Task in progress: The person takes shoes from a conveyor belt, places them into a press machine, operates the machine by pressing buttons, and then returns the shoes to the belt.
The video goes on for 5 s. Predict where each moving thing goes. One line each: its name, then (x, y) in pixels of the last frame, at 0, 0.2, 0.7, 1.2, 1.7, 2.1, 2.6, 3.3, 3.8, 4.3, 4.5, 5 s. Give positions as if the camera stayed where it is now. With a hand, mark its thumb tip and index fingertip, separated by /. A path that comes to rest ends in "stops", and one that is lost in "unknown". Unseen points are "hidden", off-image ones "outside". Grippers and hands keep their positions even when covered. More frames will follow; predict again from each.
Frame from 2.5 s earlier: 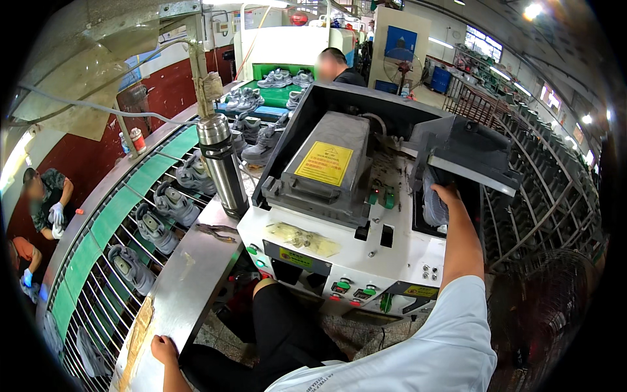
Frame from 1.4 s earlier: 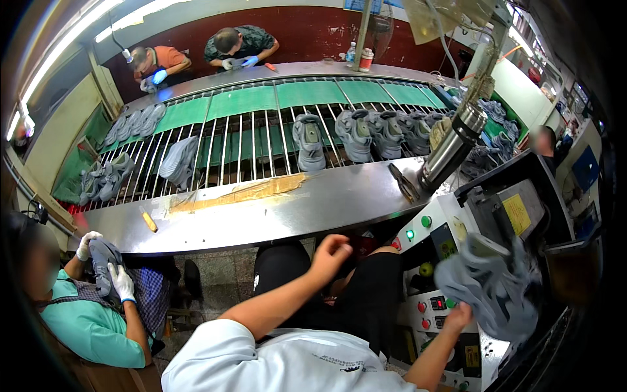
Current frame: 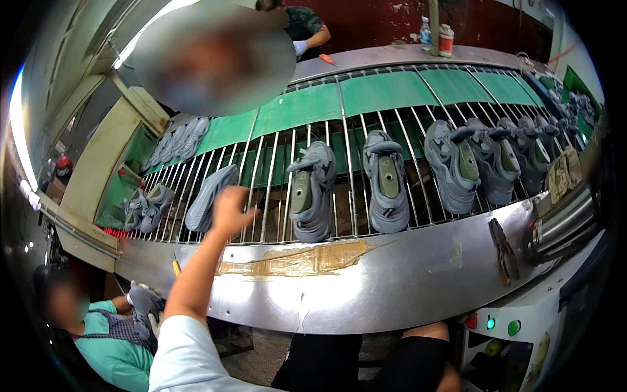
grey sneaker on a green last: (312, 191) (312, 191) (312, 191) (312, 191) (312, 191) (312, 191) (312, 191) (312, 191) (312, 191) (341, 179) (339, 176) (355, 178)
grey sneaker on a green last: (210, 197) (212, 201) (214, 203) (247, 315) hidden hidden hidden hidden hidden hidden hidden hidden
left hand: (254, 215)/(243, 191) (220, 209)/(196, 190) (213, 214)/(199, 193) (219, 347)/(244, 322) outside (433, 372)/(426, 378) (442, 370)/(436, 377) outside (382, 292)/(375, 280) (356, 207)/(327, 185) (361, 204)/(333, 183) (394, 351)/(401, 325)
right hand: (409, 271)/(408, 270) (406, 265)/(404, 264) (412, 289)/(411, 288) (448, 332)/(447, 331) unknown

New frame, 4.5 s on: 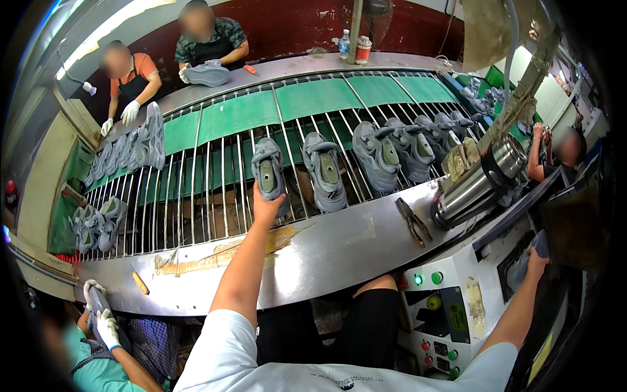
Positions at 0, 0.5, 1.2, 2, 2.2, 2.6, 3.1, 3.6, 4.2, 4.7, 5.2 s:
grey sneaker on a green last: (268, 174) (285, 174) stops
grey sneaker on a green last: (527, 262) (509, 280) (221, 250) (247, 185) stops
grey sneaker on a green last: hidden (176, 162) (176, 162) (176, 162) (177, 161) (169, 179) (260, 282) (506, 306) (529, 272) stops
left hand: (288, 196)/(264, 180) (335, 309)/(335, 287) (237, 276)/(209, 256) (195, 185)/(173, 181) (181, 164)/(167, 163) (157, 187)/(164, 183) (219, 312)/(245, 284) (358, 292)/(360, 290) (301, 272)/(300, 275) (379, 276)/(377, 267) (342, 259)/(344, 257)
right hand: (535, 256)/(551, 263) (496, 311)/(511, 298) (281, 301)/(278, 288) (272, 253)/(274, 249) (269, 254)/(271, 251) (265, 253)/(270, 252) (280, 325)/(315, 276) (516, 323)/(525, 309) (535, 257)/(543, 266) (486, 366)/(495, 363) (518, 366)/(529, 368)

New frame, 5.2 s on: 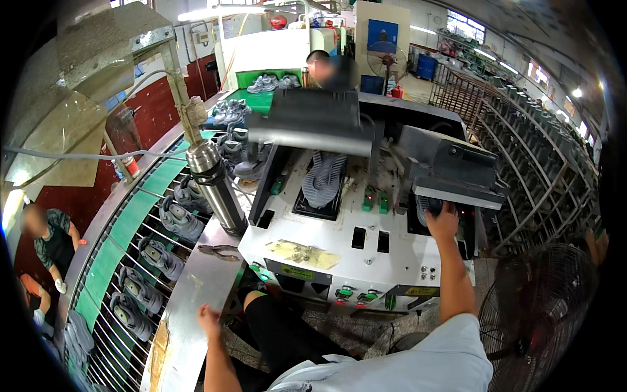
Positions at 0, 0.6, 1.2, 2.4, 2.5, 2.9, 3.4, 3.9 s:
grey sneaker on a green last: (431, 208) (433, 189) (319, 276) (128, 335) (128, 334) (127, 334) (128, 327) (128, 327)
left hand: (206, 306)/(208, 304) (177, 372)/(178, 369) (271, 364)/(251, 334) (141, 340)/(126, 344) (143, 341)/(126, 345) (134, 354)/(117, 344) (94, 334)/(84, 324) (97, 338)/(84, 326)
right hand: (428, 213)/(444, 199) (427, 196)/(452, 182) (347, 295)/(333, 282) (168, 321)/(170, 319) (167, 322)/(168, 319) (168, 322)/(169, 319) (170, 326)/(170, 322) (168, 329)/(169, 324)

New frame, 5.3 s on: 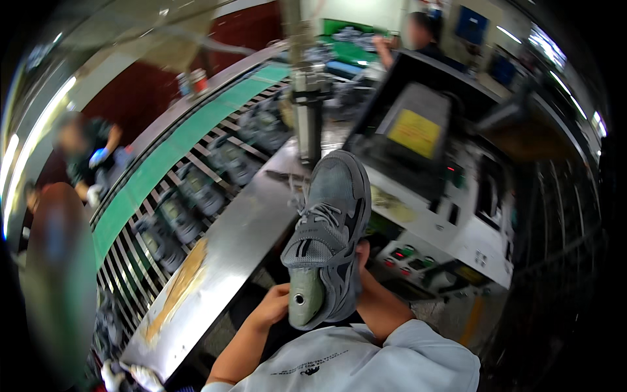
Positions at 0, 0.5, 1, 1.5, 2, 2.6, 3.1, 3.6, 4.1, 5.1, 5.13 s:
grey sneaker on a green last: hidden hidden hidden (468, 136) (468, 136) (421, 137) (424, 134) (331, 199) (161, 342) (146, 249) (147, 247)
grey sneaker on a green last: (328, 238) (523, 197) (510, 183) (534, 185) (534, 185) hidden hidden hidden hidden hidden hidden
left hand: (293, 292)/(301, 285) (273, 293)/(272, 295) (269, 295)/(268, 297) (368, 275)/(366, 273) (385, 264)/(386, 263) (223, 300)/(225, 300) (229, 296)/(230, 296) (264, 292)/(254, 277) (195, 350)/(185, 349) (170, 253)/(154, 262) (171, 253)/(154, 260)
right hand: (351, 247)/(321, 233) (518, 197)/(530, 185) (498, 174)/(511, 171) (499, 272)/(498, 276) (445, 307)/(446, 306) (420, 126)/(442, 124) (421, 132)/(447, 132) (355, 220)/(354, 197) (259, 348)/(244, 339) (315, 246)/(321, 249) (317, 246)/(322, 248)

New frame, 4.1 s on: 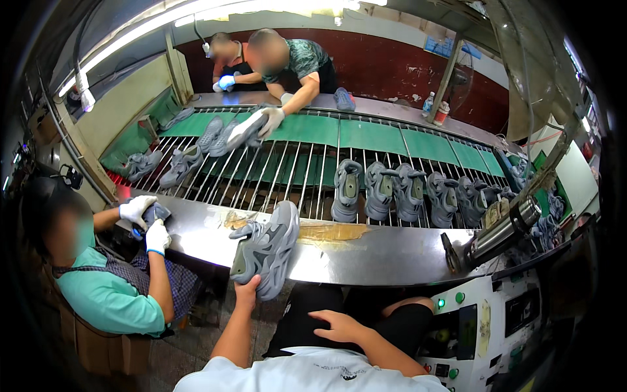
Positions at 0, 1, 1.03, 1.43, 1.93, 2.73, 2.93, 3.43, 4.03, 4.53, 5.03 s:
grey sneaker on a green last: (266, 249) (315, 178) (317, 177) (310, 181) (319, 183) stops
grey sneaker on a green last: hidden hidden hidden hidden (132, 230) (132, 230) (132, 230) (132, 230) (273, 176) (271, 179) (240, 235)
left hand: (264, 276)/(252, 264) (324, 199)/(304, 188) (324, 199)/(305, 187) (305, 210)/(297, 204) (334, 260)/(333, 261) (334, 253)/(331, 252) (348, 231)/(346, 224) (360, 201)/(358, 205) (266, 195)/(270, 177) (263, 192)/(268, 164) (220, 234)/(221, 222)
right hand: (320, 331)/(315, 313) (417, 309)/(417, 314) (418, 309)/(418, 314) (415, 300)/(414, 304) (403, 304)/(399, 307) (382, 299)/(377, 306) (376, 299)/(373, 307) (379, 302)/(376, 310) (341, 265)/(344, 271) stops

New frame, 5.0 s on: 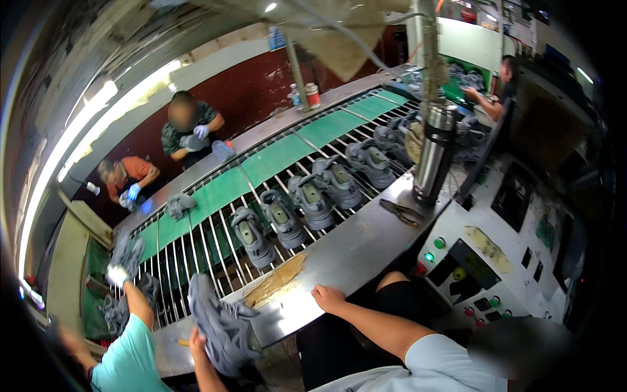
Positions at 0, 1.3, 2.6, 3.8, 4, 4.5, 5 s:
grey sneaker on a green last: hidden (578, 248) (578, 248) (591, 258) (581, 288) (334, 310) (241, 322)
grey sneaker on a green last: (221, 325) (539, 207) (518, 186) hidden hidden hidden hidden
left hand: (202, 338)/(198, 326) (305, 300)/(304, 302) (384, 259)/(381, 257) (338, 317)/(339, 318) (366, 323)/(366, 322) (308, 354)/(303, 325) (254, 344)/(230, 336)
right hand: (313, 291)/(319, 295) (556, 202)/(558, 193) (558, 240)/(565, 230) unknown

